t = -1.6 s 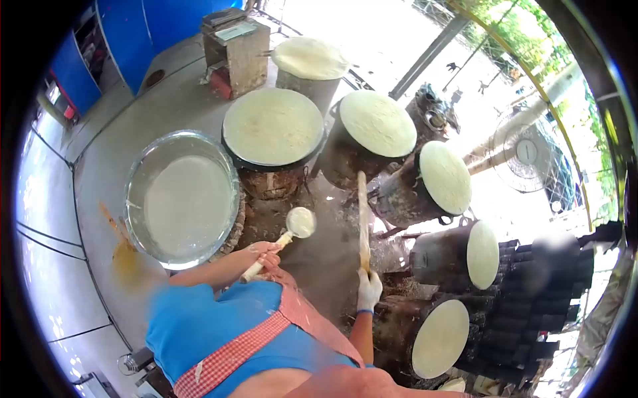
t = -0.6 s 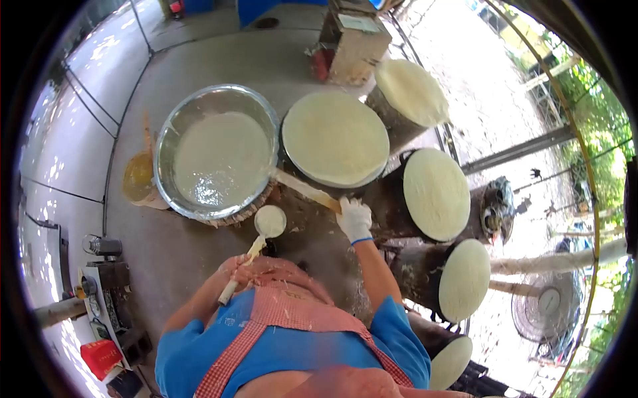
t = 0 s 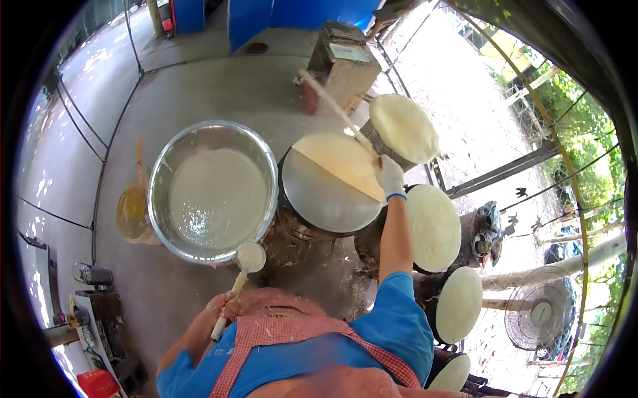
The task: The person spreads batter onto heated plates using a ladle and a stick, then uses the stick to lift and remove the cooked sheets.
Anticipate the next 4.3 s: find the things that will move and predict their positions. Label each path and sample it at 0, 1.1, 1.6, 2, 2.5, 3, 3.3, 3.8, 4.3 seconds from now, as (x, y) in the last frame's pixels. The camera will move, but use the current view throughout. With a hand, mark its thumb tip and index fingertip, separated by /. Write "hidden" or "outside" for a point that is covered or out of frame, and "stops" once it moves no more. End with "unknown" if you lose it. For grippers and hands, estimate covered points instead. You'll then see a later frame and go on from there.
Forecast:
long-handled metal ladle: (240, 282) (318, 235) (303, 226) (221, 220) (207, 233) (70, 125) (137, 187) (262, 210) (344, 169)
flat wooden spreading stick: (339, 112) (461, 132) (439, 123) (304, 145) (236, 229) (210, 104) (216, 198) (308, 248) (387, 229)
thin round pale cooked sheet: (341, 163) (403, 130) stops
left hand: (234, 290)/(234, 298) (311, 250)/(323, 241) (296, 240)/(310, 234) (222, 235)/(223, 227) (205, 231)/(206, 232) (78, 171)/(81, 144) (134, 200)/(131, 202) (251, 211)/(250, 217) (340, 186)/(337, 178)
right hand: (375, 161)/(380, 161) (441, 148)/(440, 149) (441, 141)/(450, 149) (340, 155)/(341, 153) (260, 236)/(272, 233) (266, 170)/(276, 158) (252, 232)/(254, 229) (329, 285)/(332, 284) (389, 260)/(395, 253)

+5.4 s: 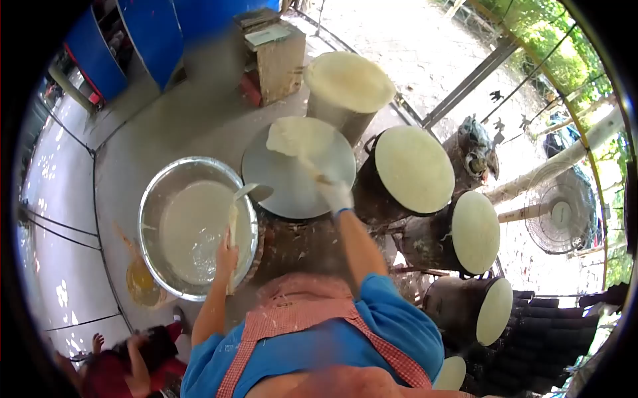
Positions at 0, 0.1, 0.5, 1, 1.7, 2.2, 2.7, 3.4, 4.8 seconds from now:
long-handled metal ladle: (234, 214) (233, 217) (235, 223) (239, 238) (237, 277) (238, 289) (231, 305) (218, 325) (264, 294)
flat wooden spreading stick: (307, 164) (343, 149) (329, 149) (311, 165) (291, 153) (295, 171) (310, 190) (328, 231) (337, 198)
left hand: (234, 251)/(227, 228) (233, 253)/(226, 230) (237, 254)/(228, 232) (251, 264)/(234, 248) (254, 299)/(236, 286) (262, 307)/(242, 297) (251, 322)/(232, 314) (231, 343)/(219, 328) (265, 316)/(263, 328)
right hand: (326, 184)/(327, 182) (340, 185)/(338, 183) (341, 176)/(338, 176) (343, 175)/(339, 177) (334, 157)/(333, 159) (334, 166)/(331, 168) (355, 180)/(353, 182) (334, 264)/(339, 261) (358, 225)/(360, 219)

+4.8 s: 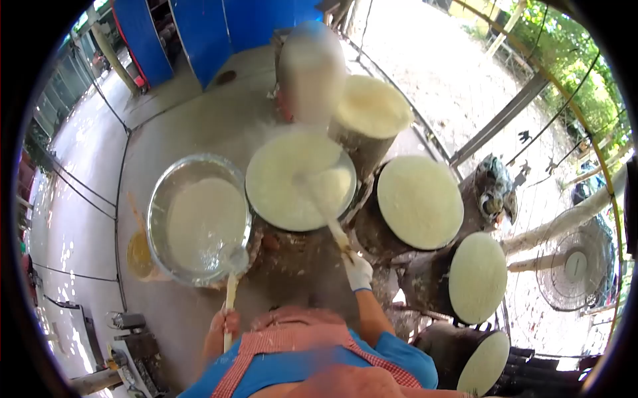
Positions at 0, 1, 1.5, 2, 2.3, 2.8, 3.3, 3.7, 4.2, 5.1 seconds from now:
long-handled metal ladle: (231, 289) (211, 289) (232, 224) (253, 226) (250, 241) (356, 211) (381, 187) (364, 187) (337, 218) (245, 277)
flat wooden spreading stick: (327, 216) (347, 175) (330, 208) (307, 228) (319, 235) (419, 220) (411, 213) (398, 205) (413, 209) (310, 262)
left hand: (226, 309)/(221, 319) (207, 300)/(203, 308) (230, 235)/(231, 239) (253, 234)/(253, 239) (245, 248)/(240, 257) (356, 215)/(354, 220) (383, 191)/(384, 193) (361, 189)/(358, 195) (326, 228)/(318, 239) (240, 283)/(229, 292)
right hand: (342, 246)/(347, 242) (349, 214)/(351, 212) (349, 233)/(355, 232) (320, 264)/(326, 263) (324, 262)/(330, 259) (415, 264)/(419, 257) (411, 248)/(415, 247) (402, 252)/(401, 247) (421, 243)/(422, 243) (328, 306)/(337, 300)

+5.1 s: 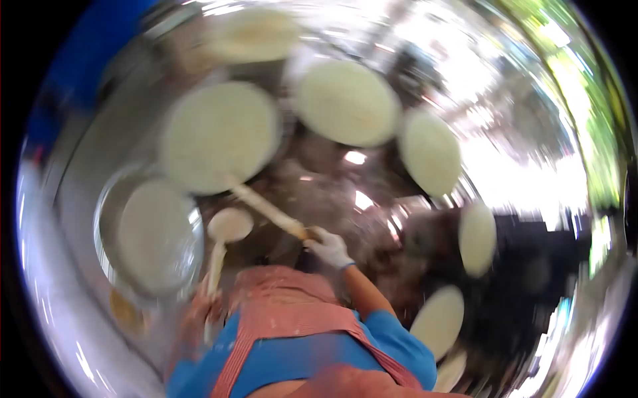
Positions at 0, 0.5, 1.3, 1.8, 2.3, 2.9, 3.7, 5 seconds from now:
long-handled metal ladle: (216, 261) (324, 290) (354, 353) (331, 363) (339, 370) (342, 380) (344, 346) (387, 349)
flat wooden spreading stick: (267, 208) (395, 330) outside outside outside outside outside (444, 374)
thin round cooked sheet with browned center: hidden outside outside outside outside outside outside (445, 386)
left hand: (216, 270)/(212, 285) (310, 288)/(299, 293) (347, 349)/(345, 347) (325, 359)/(318, 362) (330, 366)/(328, 372) (332, 378)/(330, 384) (337, 341)/(330, 342) (378, 349)/(378, 355)
right hand: (308, 241)/(313, 231) (367, 358)/(365, 359) outside outside outside outside outside outside

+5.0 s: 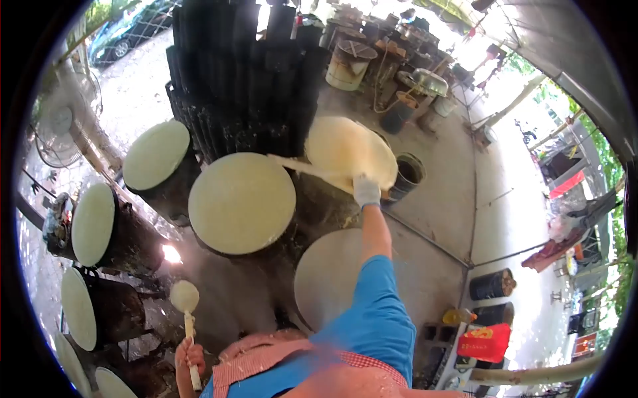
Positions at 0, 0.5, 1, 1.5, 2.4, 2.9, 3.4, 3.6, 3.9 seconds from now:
long-handled metal ladle: (189, 326) (182, 346) outside outside hidden hidden outside (318, 359) (347, 281)
flat wooden spreading stick: (311, 170) (326, 168) (179, 349) outside hidden outside (330, 388) (405, 361) (387, 325)
left hand: (187, 339)/(188, 343) (182, 360)/(187, 354) outside outside unknown
right hand: (359, 182)/(359, 178) (350, 209)/(358, 200) (212, 334)/(216, 330) outside unknown

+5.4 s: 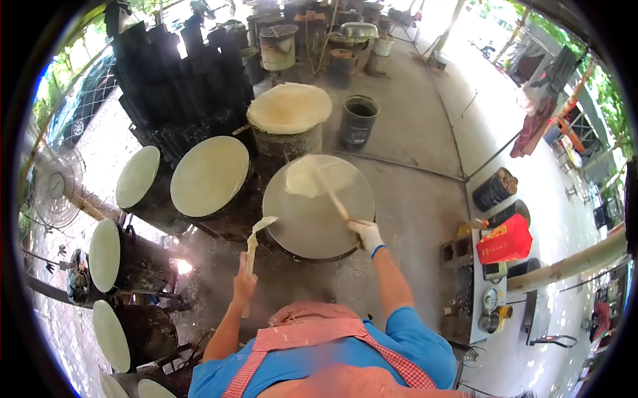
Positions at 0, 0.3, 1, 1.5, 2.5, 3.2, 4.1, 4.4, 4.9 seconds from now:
long-handled metal ladle: (251, 249) (245, 276) (241, 305) (240, 318) (220, 332) (214, 350) (263, 320) (266, 320) (236, 324)
flat wooden spreading stick: (331, 192) (342, 177) (336, 184) (303, 177) (339, 263) (342, 261) (345, 248) (358, 177) (360, 213)
left hand: (251, 277)/(241, 254) (253, 299)/(240, 281) (257, 325)/(241, 311) (258, 335)/(241, 325) (230, 350)/(218, 335) (219, 371)/(221, 379) (254, 328)/(255, 341) (264, 334)/(261, 344) (237, 333)/(235, 341)
right hand: (349, 226)/(347, 224) (362, 212)/(361, 212) (359, 202)/(356, 202) (345, 191)/(343, 193) (355, 304)/(356, 301) (346, 294)/(352, 292) (361, 275)/(365, 273) (374, 211)/(376, 210) (362, 251)/(360, 251)

